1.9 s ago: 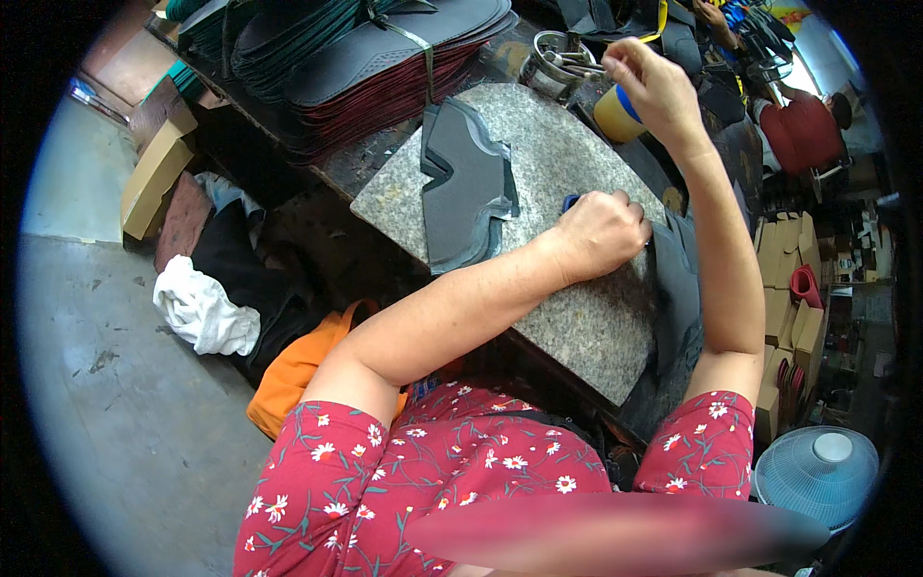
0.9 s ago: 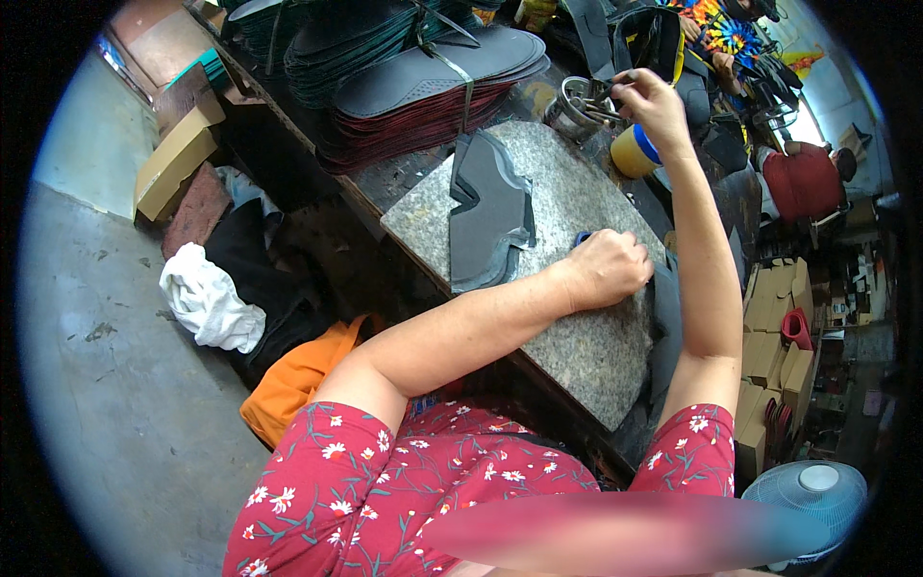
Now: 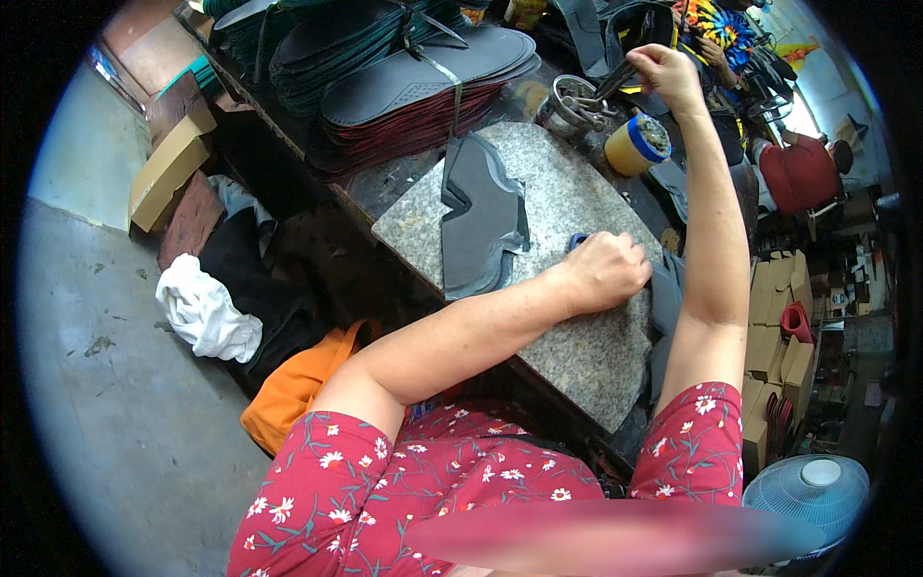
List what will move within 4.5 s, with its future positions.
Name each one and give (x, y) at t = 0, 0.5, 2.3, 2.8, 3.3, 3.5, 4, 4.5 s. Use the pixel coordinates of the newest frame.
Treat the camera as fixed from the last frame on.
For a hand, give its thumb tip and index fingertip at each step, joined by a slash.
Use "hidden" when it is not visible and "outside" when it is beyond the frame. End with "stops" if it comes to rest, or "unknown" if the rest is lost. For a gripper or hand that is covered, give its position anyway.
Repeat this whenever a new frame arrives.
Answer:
left hand: (633, 279)/(627, 274) (630, 274)/(626, 269) (625, 263)/(620, 259) (640, 267)/(656, 261) (580, 291)/(599, 270) (572, 274)/(585, 243) (572, 301)/(596, 274) (572, 353)/(597, 318)
right hand: (624, 54)/(623, 54) (657, 51)/(648, 53) (619, 190)/(622, 144) (686, 437)/(691, 420) (685, 488)/(675, 494) (682, 489)/(673, 492) (654, 479)/(662, 467) (605, 454)/(630, 403)

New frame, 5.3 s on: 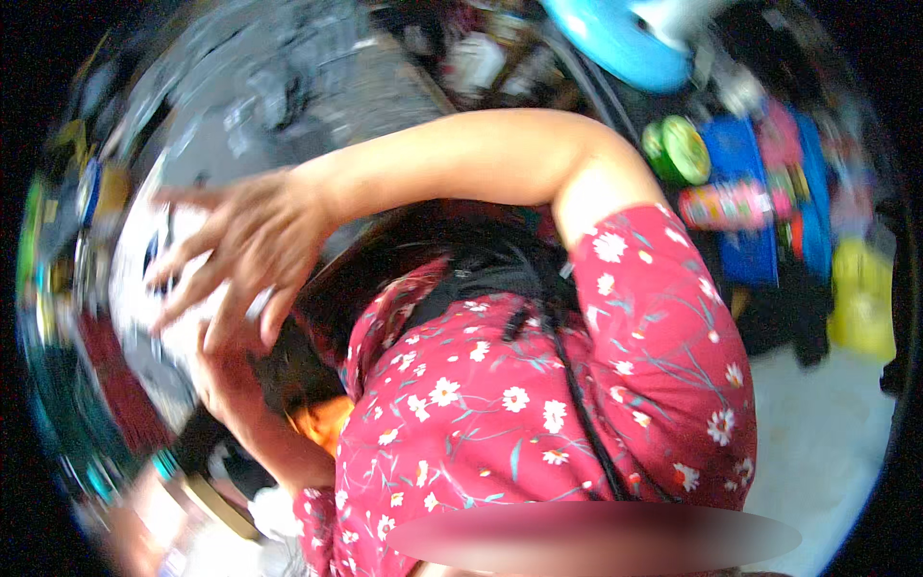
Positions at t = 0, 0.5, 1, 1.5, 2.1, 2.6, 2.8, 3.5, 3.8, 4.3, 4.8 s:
blue-handled scissors: (160, 238) (160, 238) (160, 238) (160, 238) (160, 238) (160, 238) (160, 238) (160, 238) (181, 234) (206, 206) (285, 87)
grey notched shoe panel: (151, 360) (151, 360) (151, 360) (151, 360) (165, 327) (181, 325) (167, 327) (110, 359) (132, 306) stops
grey notched shoe panel: hidden hidden hidden hidden hidden hidden (200, 311) (200, 311) (200, 311) (186, 309) (181, 303)
left hand: (191, 333)/(213, 308) (264, 304)/(281, 320) (240, 308)/(261, 211) (203, 342)/(194, 338) (201, 317)/(182, 328) (232, 327)/(202, 305) (170, 346)/(174, 337) (121, 375)/(103, 376) (161, 308)/(131, 316) (198, 316)/(168, 316) (207, 308)/(170, 309)
right hand: (273, 340)/(219, 351) (312, 308)/(254, 300) (319, 301)/(240, 274) (255, 205)/(187, 145) (248, 205)/(193, 166) (245, 210)/(204, 185) (244, 211)/(205, 186) (195, 289)/(156, 276) (203, 263)/(204, 243) (233, 202)/(199, 187) (335, 94)/(299, 71)

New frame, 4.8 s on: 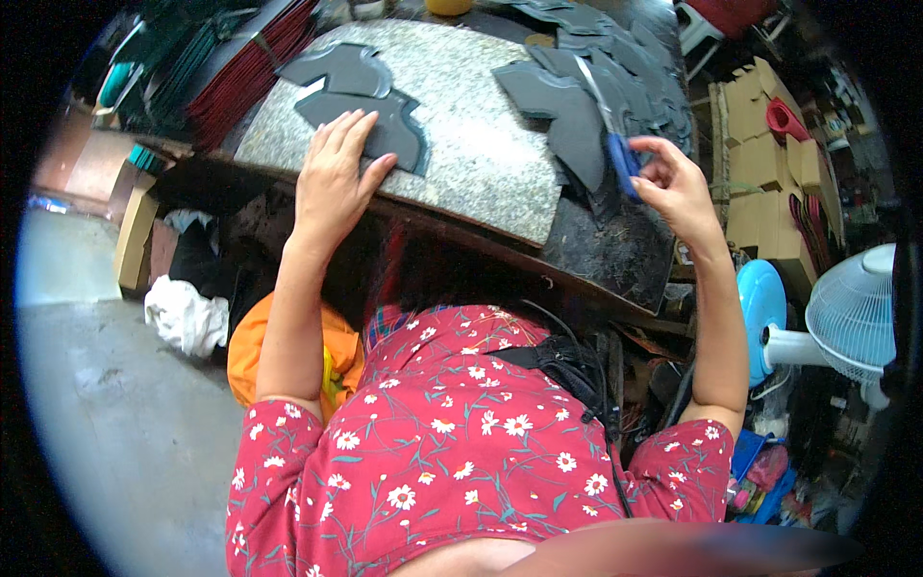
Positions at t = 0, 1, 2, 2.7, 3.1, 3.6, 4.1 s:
blue-handled scissors: (617, 144) (626, 125) hidden (609, 116) stops
jar of yellow glue: (448, 6) (448, 6) outside (485, 65) (479, 68) (467, 85) (454, 91)
blue jar lid: hidden hidden outside (448, 44) (463, 31) (472, 31) (474, 49)
grey notched shoe panel: (378, 123) (425, 159) (439, 160) stops
left hand: (391, 154)/(372, 112) (426, 231)/(430, 156) (374, 93)/(375, 97) (488, 66)/outside (509, 50)/outside (509, 33)/(470, 16) (513, 65)/(497, 32)
right hand: (628, 184)/(627, 147) (631, 144)/(637, 130) outside (464, 77)/outside (463, 77)/(494, 16) (443, 88)/(470, 50) (444, 93)/(467, 51)

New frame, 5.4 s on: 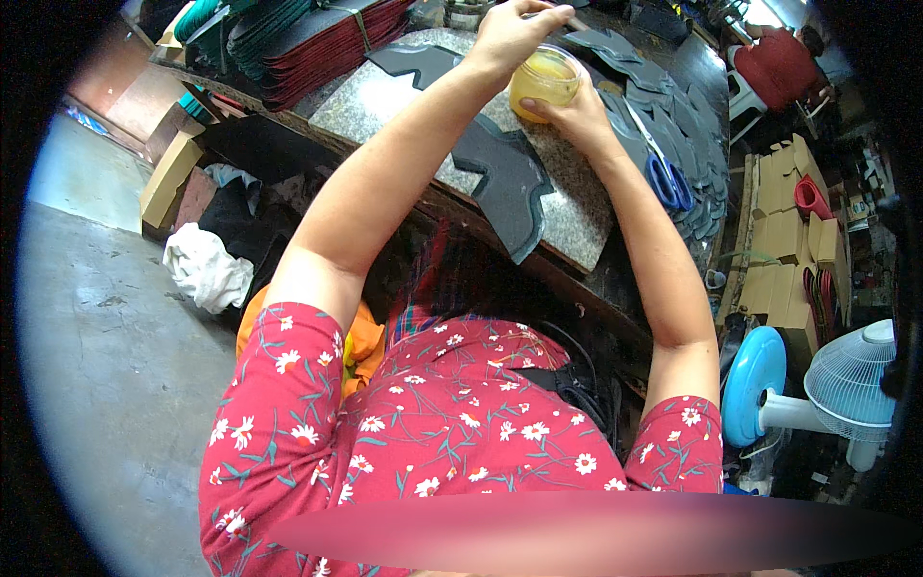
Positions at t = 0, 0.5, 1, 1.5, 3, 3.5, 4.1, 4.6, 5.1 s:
jar of yellow glue: (542, 89) (541, 92) (540, 111) stops
blue jar lid: hidden (551, 29) (556, 67) hidden hidden hidden hidden hidden hidden
grey notched shoe panel: (506, 175) (506, 175) (506, 175) (506, 170) (502, 149) (500, 148) (513, 169) stops
left hand: (566, 12)/(561, 18) outside/(559, 13) (553, 48)/(541, 32) (499, 218)/(490, 235) (504, 179)/(518, 168) (507, 176)/(515, 159) (504, 208)/(513, 178) (505, 209)/(518, 185) (501, 202)/(517, 173)
right hand: (520, 101)/(570, 59) (536, 108)/(554, 70) (614, 121)/(618, 88) (555, 210)/(545, 179) (569, 269)/(530, 208) (562, 298)/(535, 218) (577, 224)/(564, 177) (560, 237)/(554, 188) (591, 230)/(563, 169)

